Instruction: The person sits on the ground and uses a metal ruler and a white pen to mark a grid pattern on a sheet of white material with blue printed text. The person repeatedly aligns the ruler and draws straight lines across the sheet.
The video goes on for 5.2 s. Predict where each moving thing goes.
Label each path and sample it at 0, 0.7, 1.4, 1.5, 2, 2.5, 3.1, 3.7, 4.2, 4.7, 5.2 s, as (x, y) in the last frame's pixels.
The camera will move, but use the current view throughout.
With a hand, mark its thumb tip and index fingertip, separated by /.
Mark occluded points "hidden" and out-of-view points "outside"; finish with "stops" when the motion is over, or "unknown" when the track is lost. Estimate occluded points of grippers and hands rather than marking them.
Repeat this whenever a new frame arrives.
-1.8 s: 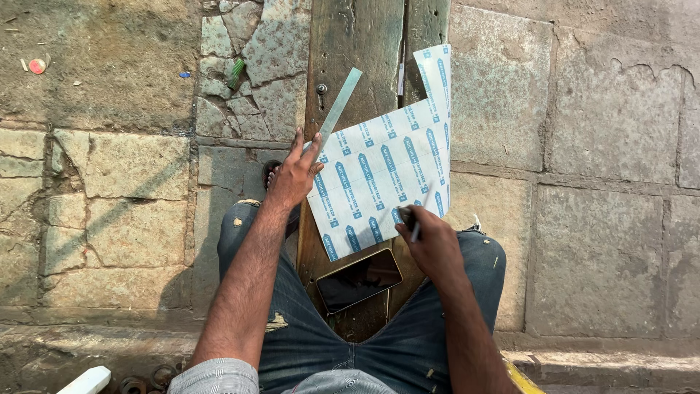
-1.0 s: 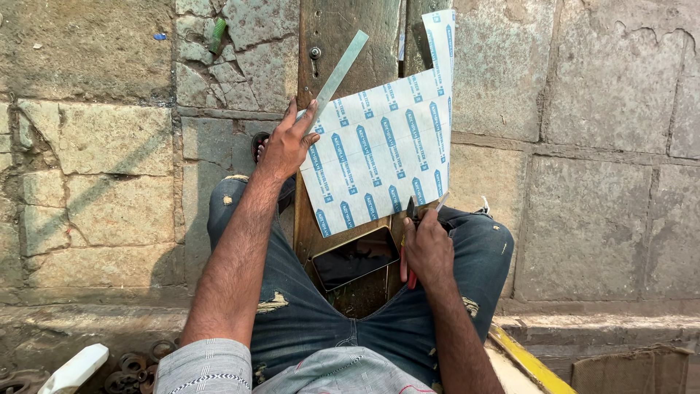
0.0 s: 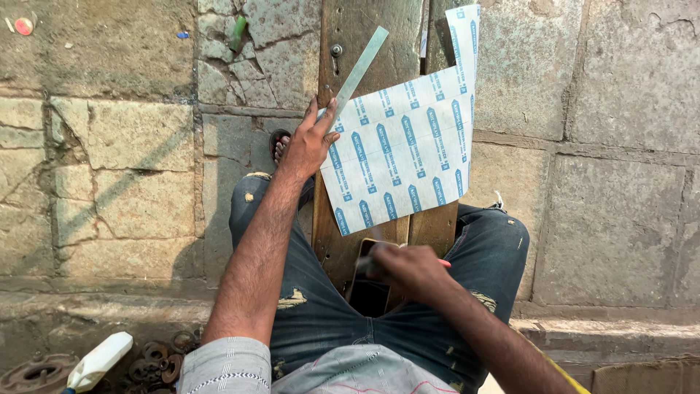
white sheet with blue print: (398, 151) (394, 163) (385, 164) (386, 162) (397, 175) (402, 162) (402, 162) (408, 164) (409, 162) (403, 145) (403, 145)
metal ruler: (355, 76) (358, 89) (362, 110) (365, 113) (386, 99) (418, 31) (411, 45) stops
white pen: (370, 254) (445, 200) (428, 158) (428, 151) (400, 84) (430, 110) (433, 98) (396, 120) (394, 130) (399, 112) (371, 109)
red and yellow pliers: (421, 258) (407, 250) stops
small pale template strip: hidden hidden hidden hidden hidden hidden (356, 109) (347, 102) (358, 120) (345, 123) (340, 119)
left hand: (339, 136)/(336, 102) (341, 140)/(344, 107) (357, 167)/(344, 133) (364, 172)/(349, 140) (374, 179)/(352, 139) (381, 155)/(364, 125) (352, 112)/(349, 102) (348, 110)/(345, 97) (349, 134)/(360, 118) (348, 133)/(348, 118) (344, 126)/(341, 118)
right hand: (376, 270)/(372, 261) (410, 223)/(424, 227) (398, 189)/(417, 158) (392, 180)/(410, 150) (383, 113)/(382, 79) (401, 129)/(415, 98) (401, 116)/(412, 94) (372, 136)/(374, 121) (377, 152)/(374, 139) (384, 131)/(382, 105) (362, 110)/(361, 100)

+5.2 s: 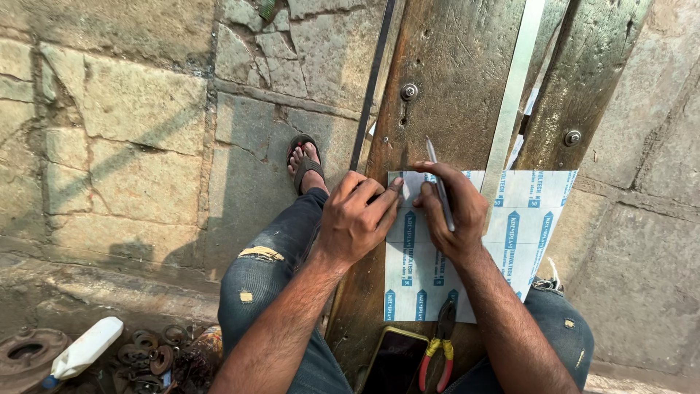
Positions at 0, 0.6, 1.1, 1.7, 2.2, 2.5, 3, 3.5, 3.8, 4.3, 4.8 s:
white pen: (441, 185) (422, 186) (453, 202) (423, 197) (427, 195) (428, 197) (428, 196) (429, 198) (429, 197) (430, 198) (453, 204)
right hand: (427, 183)/(428, 167) (405, 188)/(407, 168) (436, 183)/(433, 181) (405, 190)/(412, 167) (406, 190)/(415, 167) (407, 190)/(416, 167) (406, 191)/(417, 166) (405, 192)/(416, 167) (406, 192)/(416, 166) (407, 192)/(418, 166) (426, 185)/(435, 172)

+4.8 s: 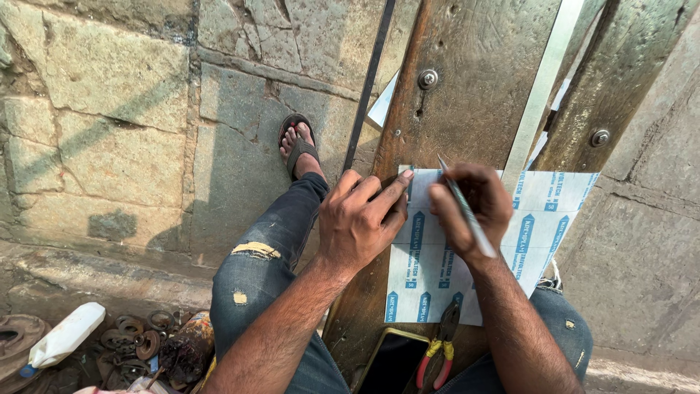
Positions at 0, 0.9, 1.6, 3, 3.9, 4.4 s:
white pen: (465, 206) (449, 209) (475, 210) (429, 260) (450, 267) (438, 268)
small pale template strip: (405, 181) (404, 179) (404, 178) (403, 245) stops
left hand: (401, 199)/(408, 173) (397, 200)/(409, 171) (400, 200)/(405, 173) (396, 256)/(401, 239) stops
right hand: (437, 184)/(447, 170) (422, 185)/(431, 187) (443, 181)/(445, 176) (411, 252)/(412, 230) (431, 242)/(428, 227) (417, 245)/(431, 248)

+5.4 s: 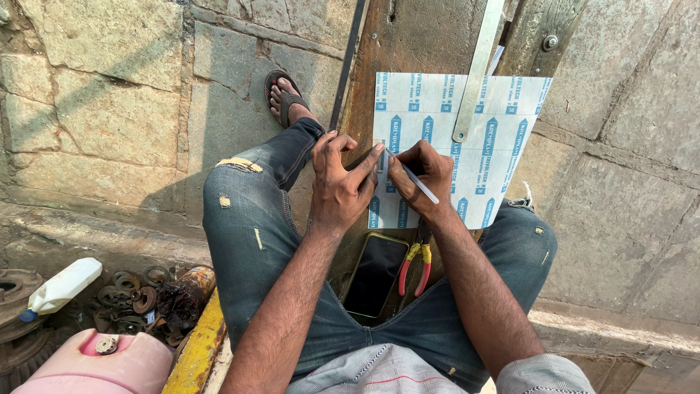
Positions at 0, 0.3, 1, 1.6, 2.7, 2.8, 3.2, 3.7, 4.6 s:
white pen: (411, 176) (412, 176) (435, 119) (413, 105) (463, 160) (458, 192) (420, 283) (389, 278) (392, 376)
right hand: (390, 157)/(401, 162) (391, 158)/(401, 164) (418, 88)/(423, 88) (394, 76)/(403, 89) (432, 137)/(429, 132) (433, 169)/(430, 164) (385, 290)/(413, 248) (371, 313)/(378, 260) (361, 356)/(379, 328)

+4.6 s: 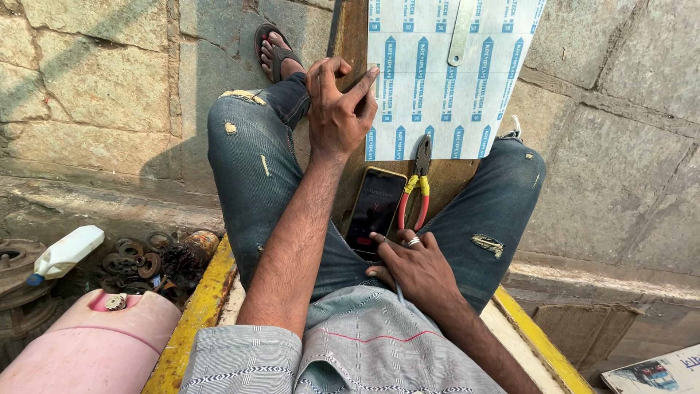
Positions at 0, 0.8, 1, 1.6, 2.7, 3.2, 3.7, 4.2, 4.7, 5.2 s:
white pen: (399, 293) (445, 98) (437, 56) (425, 30) (421, 21) (454, 12) (445, 12) (435, 15) (429, 15) (429, 15)
small pale template strip: (373, 80) (371, 76) (373, 69) (396, 1) outside stops
left hand: (368, 90)/(375, 70) (368, 90)/(374, 62) (371, 84)/(375, 60) (393, 20)/outside (385, 12)/outside stops
right hand: (368, 275)/(384, 253) (421, 77)/(427, 62) (419, 30)/(426, 9) (406, 18)/outside (394, 13)/outside outside outside outside/(422, 2) outside/(418, 2) outside/(416, 2)

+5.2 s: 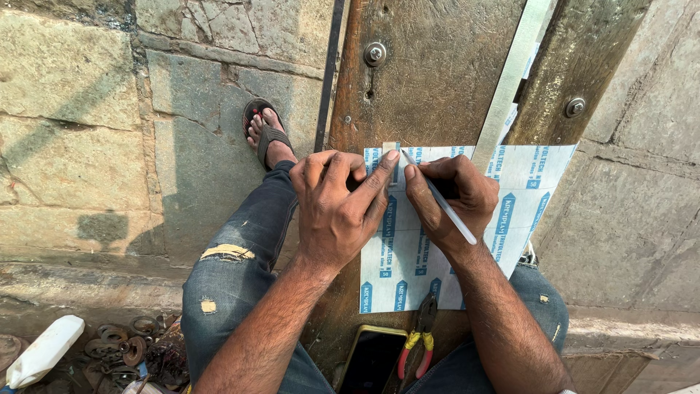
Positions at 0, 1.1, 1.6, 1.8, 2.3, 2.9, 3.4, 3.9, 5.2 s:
white pen: (439, 196) (438, 198) (471, 205) (480, 205) (451, 189) (439, 226) (417, 243) (416, 241) (431, 266)
small pale template strip: (390, 162) (391, 163) (390, 165) (388, 165) (391, 172) (377, 245) (383, 233) stops
left hand: (384, 188)/(396, 158) (383, 189)/(395, 158) (385, 188)/(396, 158) (382, 188)/(393, 158) (384, 195)/(394, 170) (374, 259)/(381, 242) (378, 248)/(385, 230) (377, 246)/(386, 227) (379, 243)/(387, 224)
right hand: (409, 171)/(424, 175) (408, 169)/(424, 175) (447, 167)/(454, 177) (452, 175)/(455, 164) (413, 187)/(421, 163) (415, 207)/(414, 195) (397, 235)/(392, 212) (394, 230)/(392, 211) (404, 233)/(417, 232)

